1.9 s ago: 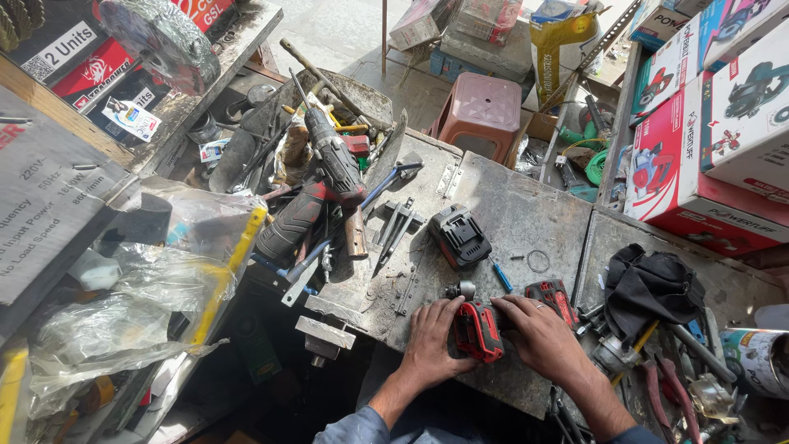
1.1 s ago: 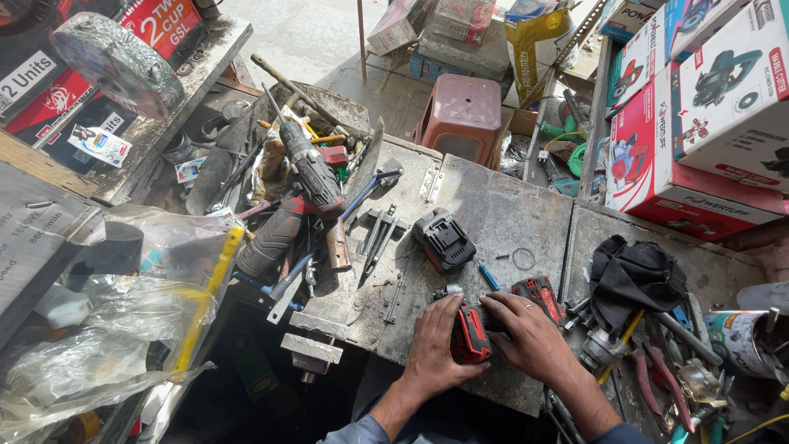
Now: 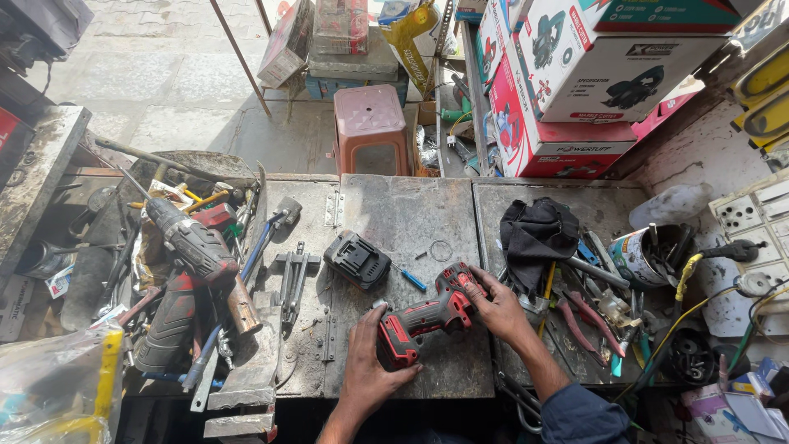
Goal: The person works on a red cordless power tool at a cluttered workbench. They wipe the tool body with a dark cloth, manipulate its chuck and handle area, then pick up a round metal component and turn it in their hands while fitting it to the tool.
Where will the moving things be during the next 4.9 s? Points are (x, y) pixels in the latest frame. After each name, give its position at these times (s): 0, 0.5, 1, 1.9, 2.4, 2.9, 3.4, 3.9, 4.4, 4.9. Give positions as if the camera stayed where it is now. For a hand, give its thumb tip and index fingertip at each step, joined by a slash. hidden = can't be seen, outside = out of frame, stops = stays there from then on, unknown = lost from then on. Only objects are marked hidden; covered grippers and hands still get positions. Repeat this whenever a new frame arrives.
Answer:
left hand: (420, 372)/(384, 304) (423, 377)/(383, 304) (422, 378)/(377, 306) (421, 380)/(381, 314) (423, 379)/(383, 314) (419, 374)/(383, 314) (407, 374)/(374, 315) (401, 368)/(374, 314) (403, 366)/(377, 313) (423, 374)/(385, 313)
right hand: (465, 284)/(470, 265) (467, 285)/(470, 268) (470, 284)/(469, 267) (471, 285)/(470, 268) (469, 285)/(467, 268) (467, 285)/(465, 267) (444, 343)/(416, 304) (423, 341)/(394, 315) stops

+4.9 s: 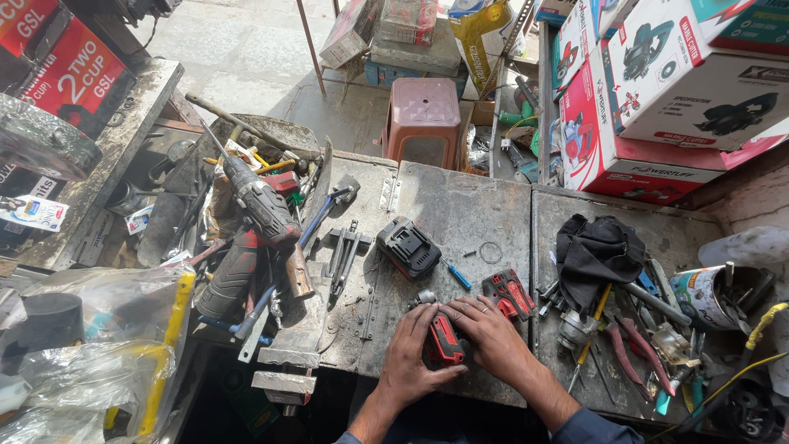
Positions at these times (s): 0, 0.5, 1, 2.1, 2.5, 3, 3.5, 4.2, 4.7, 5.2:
red and black cordless impact driver: (476, 318) (475, 318) (474, 319) (471, 318) (472, 320) (474, 318) (471, 321) (470, 336) (469, 336) (464, 335)
left hand: (466, 370)/(437, 303) (456, 371)/(435, 308) (455, 366)/(431, 306) (455, 371)/(429, 307) (459, 376)/(430, 306) (457, 368)/(433, 307) (455, 367)/(432, 308) (451, 381)/(427, 320) stops
right hand: (472, 338)/(442, 304) (520, 293)/(525, 264) (514, 291)/(516, 265) (494, 239)/(515, 196) (492, 249)/(507, 219) (517, 245)/(530, 220) (506, 245)/(511, 236) (485, 276)/(492, 272) (479, 275)/(486, 268) (435, 284)/(434, 275)

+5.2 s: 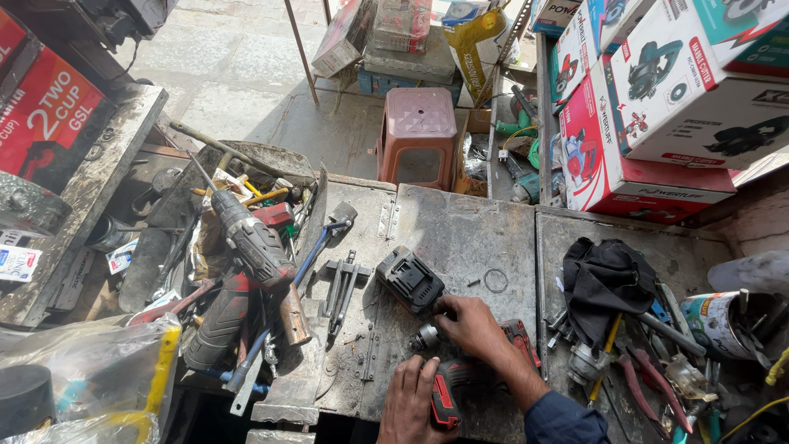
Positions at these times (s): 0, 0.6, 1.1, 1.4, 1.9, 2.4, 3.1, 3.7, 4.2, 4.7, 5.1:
red and black cordless impact driver: (470, 371) (483, 364) (490, 366) (491, 371) (500, 382) stops
dark cloth: (607, 281) (607, 281) (607, 281) (607, 281) (607, 281) (567, 343) (662, 427) (657, 413) (603, 397) (587, 376) (581, 380)
left hand: (457, 421)/(433, 354) (460, 410)/(435, 348) (466, 413)/(439, 342) (469, 409)/(440, 340) (481, 419)/(439, 342) (595, 364)/(601, 337) (712, 440)/(692, 412) (666, 388)/(694, 410) (591, 351)/(619, 375) (624, 374)/(627, 373) (602, 380)/(591, 368)
right hand: (439, 319)/(438, 310) (483, 283)/(480, 273) (447, 324)/(448, 320) (474, 334)/(475, 318) (587, 341)/(621, 326) (651, 383)/(611, 367) (744, 435)/(710, 404) (686, 433)/(674, 404) (581, 411)/(587, 374) (588, 403)/(573, 372) (593, 398)/(566, 370)

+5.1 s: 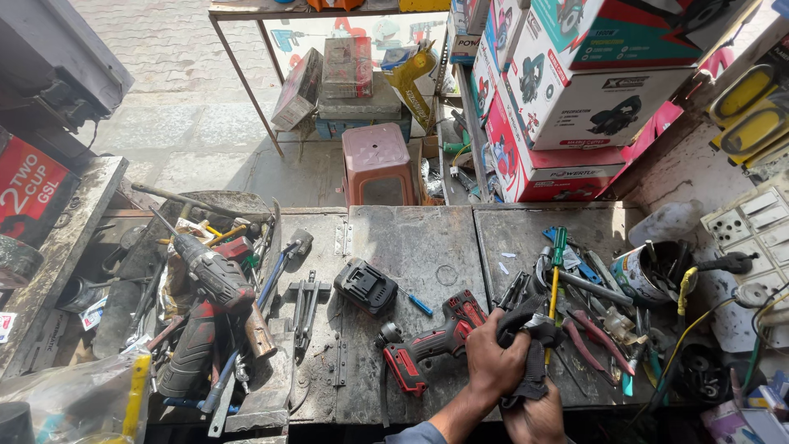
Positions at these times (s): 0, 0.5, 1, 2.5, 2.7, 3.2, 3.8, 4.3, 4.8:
dark cloth: (528, 345) (506, 368) (463, 326) (350, 262) (335, 255) (293, 292) (299, 309) stops
small blue screwdriver: (420, 305) (420, 305) (420, 305) (420, 305) (420, 305) (439, 277) hidden hidden hidden
left hand: (523, 330)/(516, 324) (519, 354)/(509, 334) (429, 290)/(449, 294) (337, 283)/(323, 249) (324, 260)/(313, 237) (314, 272)/(310, 249) (430, 339)/(430, 329) stops
right hand: (532, 354)/(509, 336) (535, 356)/(493, 337) (569, 360)/(491, 335) (461, 318)/(460, 307) (419, 295)/(420, 285) (431, 280)/(442, 274) (479, 314)/(465, 299) stops

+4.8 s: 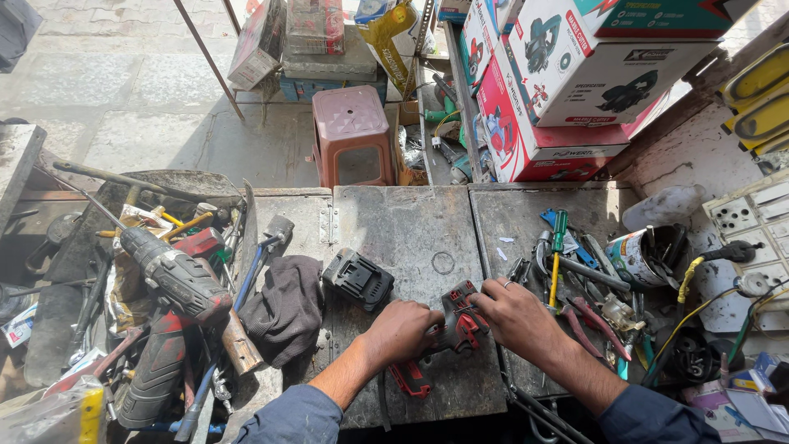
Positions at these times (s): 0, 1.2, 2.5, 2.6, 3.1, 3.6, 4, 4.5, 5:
right hand: (487, 315)/(475, 297) (470, 314)/(477, 306) (473, 310)/(477, 304) (479, 314)/(484, 310) (467, 312)/(470, 306) (466, 307)/(471, 301) (476, 310)/(471, 301) (474, 314)/(475, 305) (469, 317)/(474, 306)

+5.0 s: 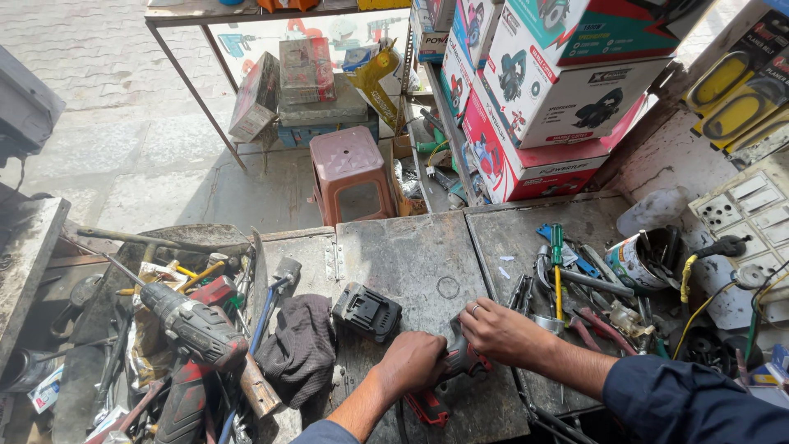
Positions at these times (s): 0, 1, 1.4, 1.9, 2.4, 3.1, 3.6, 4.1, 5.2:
small blue screwdriver: hidden hidden hidden hidden hidden hidden hidden (522, 315) (500, 319)
right hand: (477, 338)/(481, 327) (478, 339)/(481, 328) (475, 341)/(475, 337) (479, 339)/(485, 332) (485, 348)/(489, 340) (489, 336)/(481, 326) (485, 343)/(484, 330) (523, 324)/(520, 308) (501, 322)/(516, 322)

